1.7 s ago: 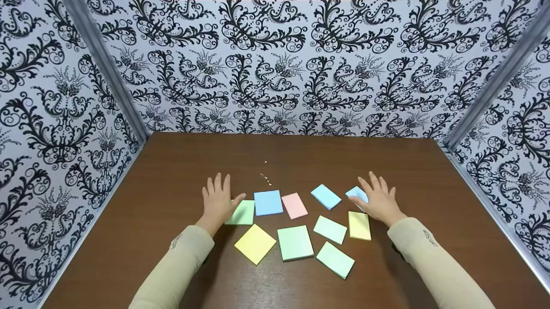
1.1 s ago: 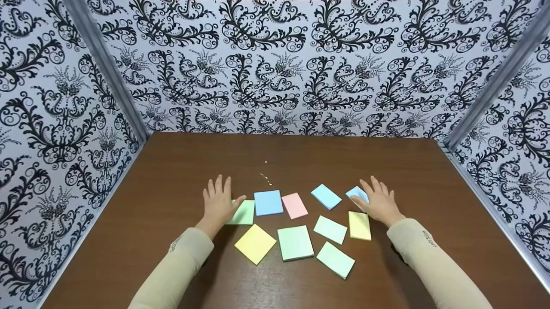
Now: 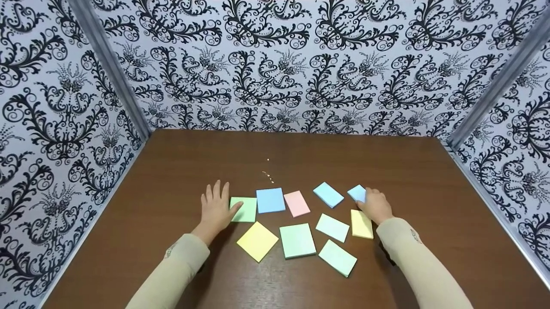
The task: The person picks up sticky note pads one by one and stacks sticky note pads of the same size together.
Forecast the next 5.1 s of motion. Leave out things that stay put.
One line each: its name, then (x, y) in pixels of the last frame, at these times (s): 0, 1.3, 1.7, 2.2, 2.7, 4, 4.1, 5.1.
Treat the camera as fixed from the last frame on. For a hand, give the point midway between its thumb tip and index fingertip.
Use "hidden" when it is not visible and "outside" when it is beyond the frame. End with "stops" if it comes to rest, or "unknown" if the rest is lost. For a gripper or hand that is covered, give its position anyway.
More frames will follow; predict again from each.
small green sticky note pad: (338, 258) (338, 258) (338, 258) (338, 258) (338, 258) (336, 256) (335, 256) (335, 224)
left hand: (236, 195) (240, 204) (252, 207) (290, 224) (314, 232) stops
right hand: (364, 197) (338, 226) (332, 234) (329, 233) (327, 232) (334, 257) (335, 257) (333, 228)

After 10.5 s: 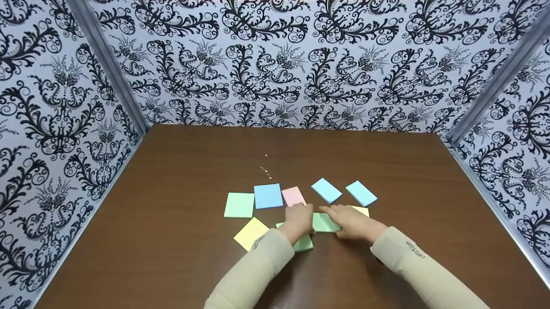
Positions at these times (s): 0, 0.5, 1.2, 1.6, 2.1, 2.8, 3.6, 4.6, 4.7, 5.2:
small yellow sticky note pad: (361, 211) (361, 211) (361, 211) (359, 219) (355, 219) (354, 220) (352, 220) (326, 219) (324, 220) (322, 221)
right hand: (331, 222) (330, 220) (359, 217) (363, 217) (359, 221) (357, 221) (352, 220) (328, 222) (325, 224) (323, 223)

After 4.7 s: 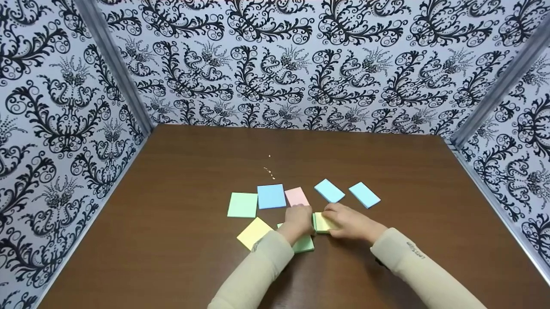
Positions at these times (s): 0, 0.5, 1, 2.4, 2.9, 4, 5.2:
small blue sticky note pad: (364, 195) (364, 195) (364, 195) (364, 195) (364, 195) (361, 194) (362, 206)
right hand: (328, 224) (326, 224) (325, 224) (323, 226) (324, 226) (352, 198) (369, 211)

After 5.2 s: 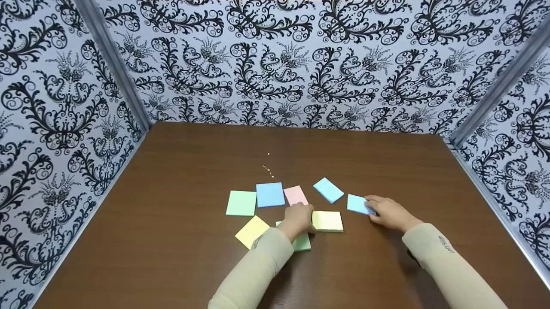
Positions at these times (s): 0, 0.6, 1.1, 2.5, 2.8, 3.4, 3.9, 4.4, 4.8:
small blue sticky note pad: (361, 205) (359, 205) (358, 201) (325, 219) stops
right hand: (368, 210) (360, 207) (358, 203) (325, 223) stops

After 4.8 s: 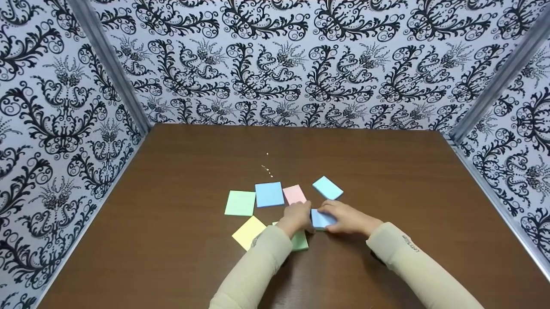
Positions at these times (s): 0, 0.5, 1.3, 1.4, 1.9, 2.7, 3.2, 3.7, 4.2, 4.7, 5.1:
small blue sticky note pad: (327, 188) (327, 188) (327, 188) (327, 188) (327, 188) (327, 188) (326, 188) (334, 193) (335, 194) (336, 195) (330, 205)
right hand: (323, 221) (324, 221) (324, 222) (324, 222) (323, 221) (326, 200) (327, 199) (343, 203) (334, 197) (334, 197) (329, 208)

